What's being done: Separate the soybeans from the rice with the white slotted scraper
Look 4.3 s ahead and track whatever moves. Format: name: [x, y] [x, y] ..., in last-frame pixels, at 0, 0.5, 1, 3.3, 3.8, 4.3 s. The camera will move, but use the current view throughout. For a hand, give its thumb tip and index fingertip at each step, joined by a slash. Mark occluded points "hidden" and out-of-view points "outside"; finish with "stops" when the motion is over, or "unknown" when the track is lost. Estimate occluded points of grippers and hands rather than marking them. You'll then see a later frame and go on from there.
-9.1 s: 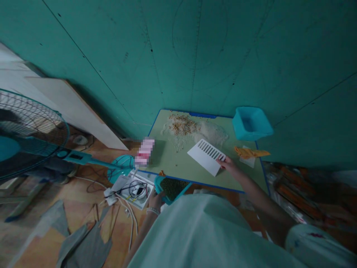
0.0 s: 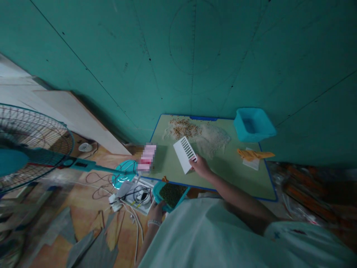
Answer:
white slotted scraper: [185, 154] [202, 144] [193, 147] [190, 156] [185, 161] [184, 163]
right hand: [190, 161]/[191, 161] [205, 150]/[206, 150] [198, 152]/[198, 151] [201, 162]/[200, 160] [197, 166]/[195, 165] [196, 169]/[194, 168]

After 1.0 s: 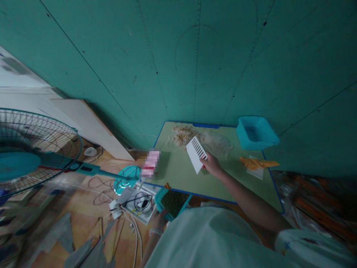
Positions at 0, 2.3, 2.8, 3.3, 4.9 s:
white slotted scraper: [196, 154] [193, 163] [188, 167] [187, 170] [183, 185]
right hand: [201, 159]/[201, 158] [203, 169]/[203, 167] [199, 173]/[198, 172] [199, 176]/[197, 175] [196, 187]/[193, 186]

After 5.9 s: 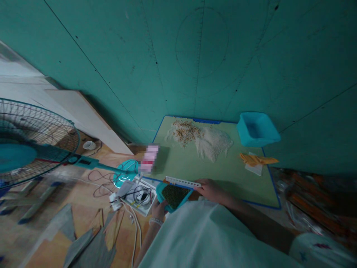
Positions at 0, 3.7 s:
white slotted scraper: [183, 182] [183, 152]
right hand: [195, 187]/[191, 187] [194, 155]/[193, 155]

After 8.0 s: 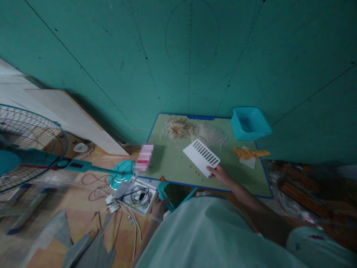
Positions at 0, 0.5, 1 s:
white slotted scraper: [201, 157] [224, 164] [211, 176]
right hand: [207, 167]/[209, 172] [230, 175]/[233, 179] [220, 187]/[220, 190]

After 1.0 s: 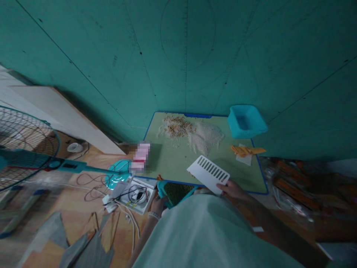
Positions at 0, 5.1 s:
white slotted scraper: [209, 174] [172, 162]
teal tub of green beans: [176, 193] [168, 193]
left hand: [168, 197]/[166, 193] [160, 197]/[160, 196]
right hand: [217, 185]/[217, 188] [180, 169]/[179, 169]

